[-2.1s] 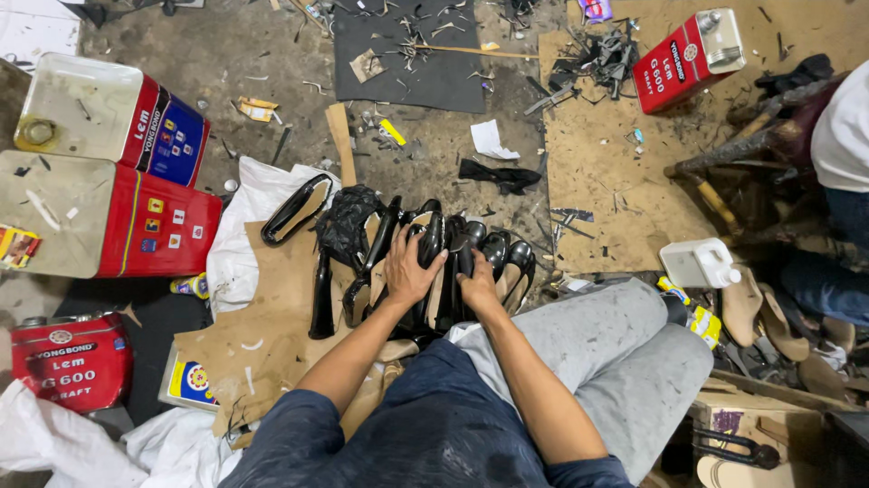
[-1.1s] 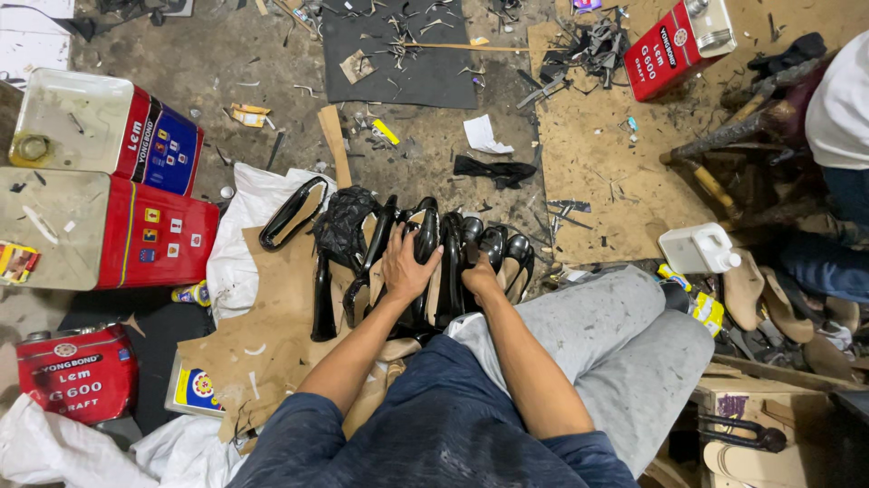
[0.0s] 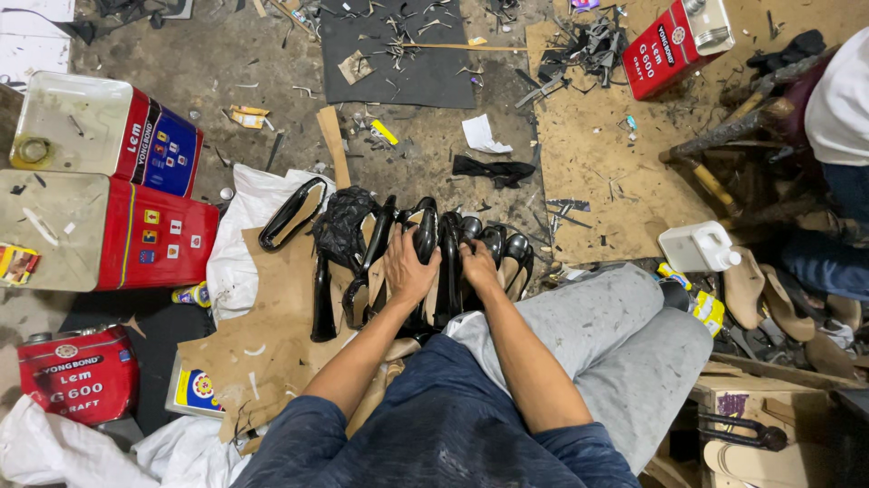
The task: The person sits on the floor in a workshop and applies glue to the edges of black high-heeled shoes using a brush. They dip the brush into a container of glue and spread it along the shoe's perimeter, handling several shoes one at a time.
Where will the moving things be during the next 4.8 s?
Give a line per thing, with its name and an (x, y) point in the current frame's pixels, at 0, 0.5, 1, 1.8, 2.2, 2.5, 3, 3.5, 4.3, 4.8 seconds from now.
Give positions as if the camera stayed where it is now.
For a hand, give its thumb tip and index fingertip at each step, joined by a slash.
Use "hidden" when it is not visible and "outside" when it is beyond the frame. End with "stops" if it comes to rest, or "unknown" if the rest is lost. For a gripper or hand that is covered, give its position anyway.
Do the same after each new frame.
left hand: (440, 248)/(413, 222) (440, 247)/(411, 217) (439, 255)/(413, 213) (435, 259)/(410, 215) (498, 292)/(497, 252) (579, 369)/(603, 340) (598, 421)/(635, 412) (588, 413)/(615, 411) (627, 459)/(639, 458) (639, 442)/(635, 438)
right hand: (460, 237)/(473, 232) (456, 242)/(472, 231) (459, 249)/(472, 233) (478, 263)/(479, 247) (539, 309)/(539, 296) (604, 368)/(606, 355) (624, 423)/(627, 418) (629, 442)/(631, 435) (641, 487)/(630, 458) (631, 482)/(643, 453)

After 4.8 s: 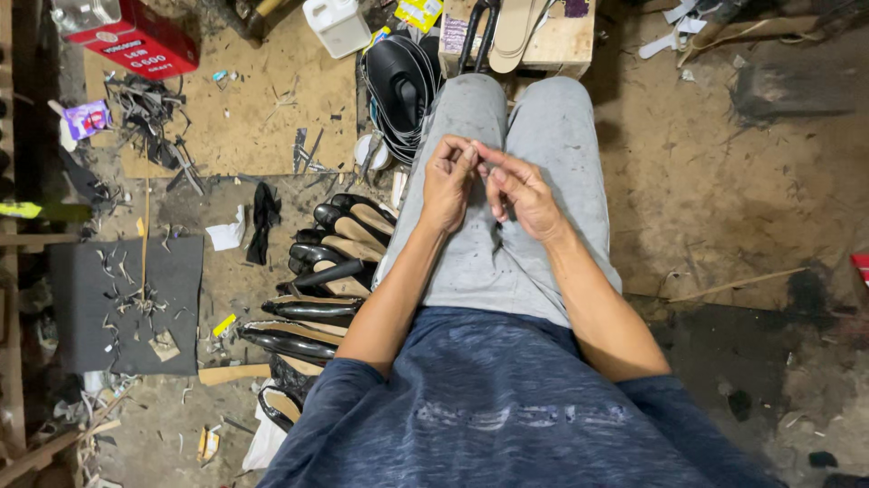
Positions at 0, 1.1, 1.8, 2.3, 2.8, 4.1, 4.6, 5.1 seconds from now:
left hand: (473, 150)/(471, 151) (463, 153)/(468, 152) (450, 154)/(460, 158) (475, 166)/(481, 165) (407, 161)/(385, 139) (397, 167)/(361, 138) (409, 172)/(367, 153) (409, 170)/(366, 157)
right hand: (497, 173)/(478, 151) (492, 178)/(463, 143) (520, 164)/(480, 134) (496, 178)/(481, 138) (523, 163)/(542, 104) outside unknown

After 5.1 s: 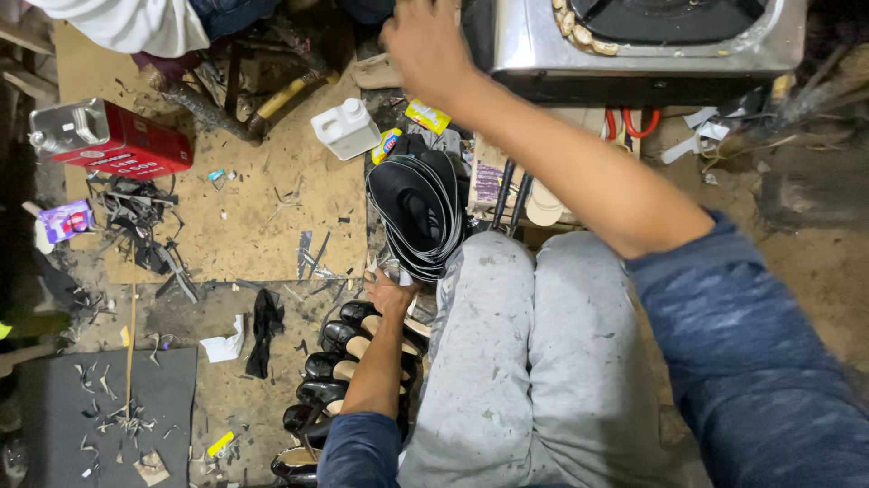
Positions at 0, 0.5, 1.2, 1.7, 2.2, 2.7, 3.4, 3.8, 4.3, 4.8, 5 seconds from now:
small round glue tub: (396, 277) (391, 293) (454, 234) (583, 257) (613, 187) (614, 198) stops
round white lid: (394, 272) (388, 289) (443, 224) (584, 248) (507, 286) (517, 265) (511, 236) (549, 224) (526, 242) (566, 197) (561, 231)
glue brush with yellow-tipped handle: hidden (376, 282) (432, 203) (550, 220) (469, 261) (494, 273) (492, 248) (525, 197) (558, 270) (617, 298) (613, 304)
left hand: (425, 281)/(378, 265) (410, 292)/(361, 274) (465, 258)/(427, 174) (582, 263)/(559, 183) (508, 292)/(471, 228) (490, 247)/(512, 229) (489, 214)/(504, 197) (541, 214)/(527, 189) (489, 217)/(507, 193) (564, 198)/(567, 164) (584, 266)/(587, 245)

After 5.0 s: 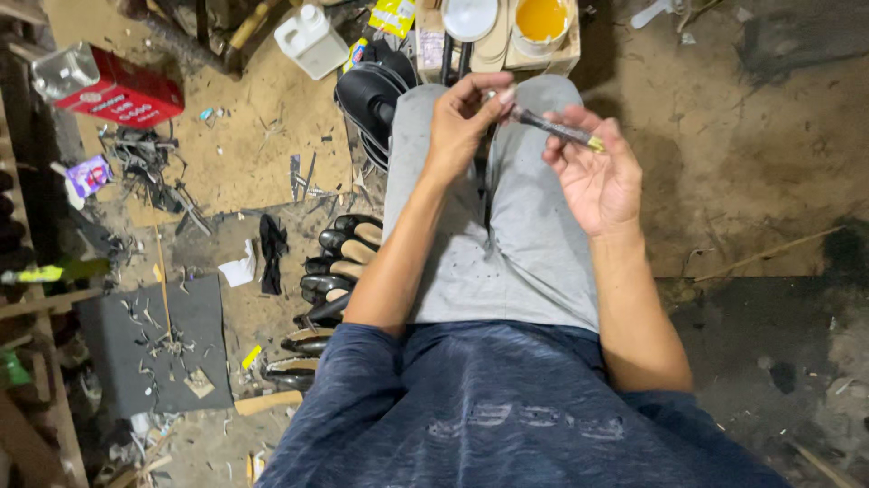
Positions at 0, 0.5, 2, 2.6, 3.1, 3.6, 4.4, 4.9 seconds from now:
glue brush with yellow-tipped handle: (545, 123) (574, 112) hidden (518, 137) (592, 89) (525, 131) (575, 102) (543, 126)
left hand: (514, 91)/(517, 72) (510, 127)/(521, 119) (472, 204)/(479, 220) (505, 181)/(500, 173) (516, 259)/(512, 256) (481, 199)/(478, 186) (485, 231)/(479, 236) (485, 179)/(481, 177)
right hand: (590, 128)/(568, 113) (570, 121)/(555, 126) unknown

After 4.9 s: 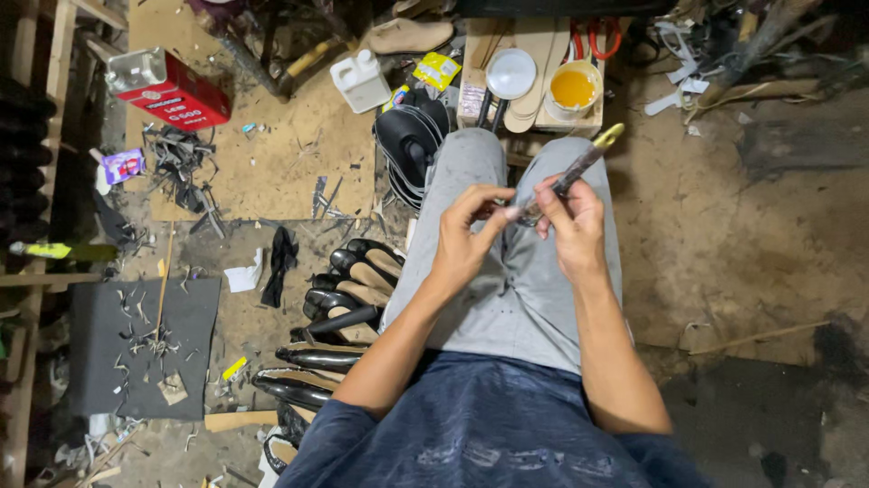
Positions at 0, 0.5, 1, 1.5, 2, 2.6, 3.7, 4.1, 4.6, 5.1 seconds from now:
glue brush with yellow-tipped handle: (568, 175) (551, 174) (563, 179) (555, 183) (554, 182) (639, 144) (640, 121) (631, 113) (614, 118) (600, 144)
glossy black shoe with tan underside: (296, 390) (296, 390) (296, 390) (296, 390) (296, 390) (296, 390) (296, 390) (296, 390) (293, 365) (448, 194)
left hand: (510, 214)/(506, 212) (516, 225)/(507, 231) (525, 217)/(531, 206) (534, 214)/(531, 218) (524, 204)/(527, 210) (485, 217)/(485, 208) (364, 312)/(346, 299) (292, 367)/(256, 388) (283, 350)/(261, 351) (377, 206)/(400, 173)
right hand: (544, 190)/(544, 189) (535, 197)/(533, 196) (568, 182)/(552, 185) (566, 181)/(547, 190) (565, 176)/(545, 186) (624, 149)/(609, 154) (617, 124)/(617, 123) (610, 117)/(616, 124) (582, 128)/(582, 121) (611, 148)/(593, 113)

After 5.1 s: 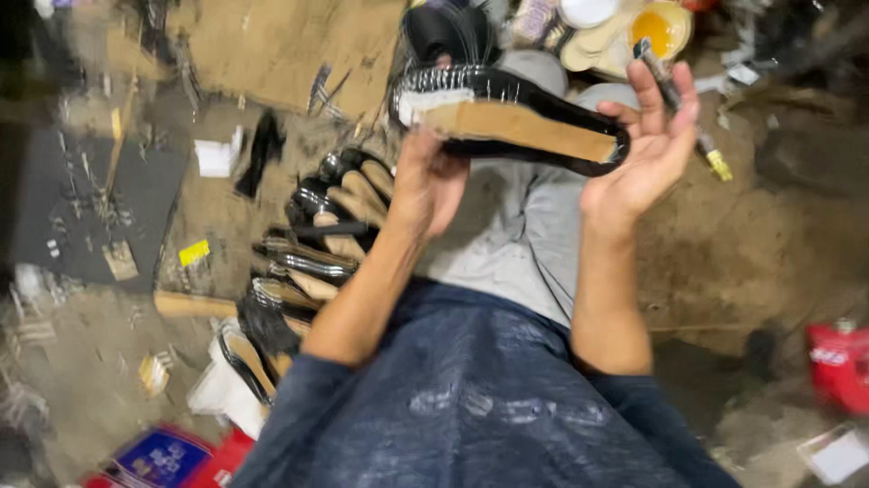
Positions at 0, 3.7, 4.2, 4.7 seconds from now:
glue brush with yellow-tipped handle: (680, 107) hidden (785, 126) (749, 177)
glossy black shoe with tan underside: (509, 121) (567, 124) (604, 137) (599, 145)
left hand: (427, 114)/(454, 81) (519, 108)/(550, 77) (549, 132)/(568, 66) (544, 135)/(560, 69)

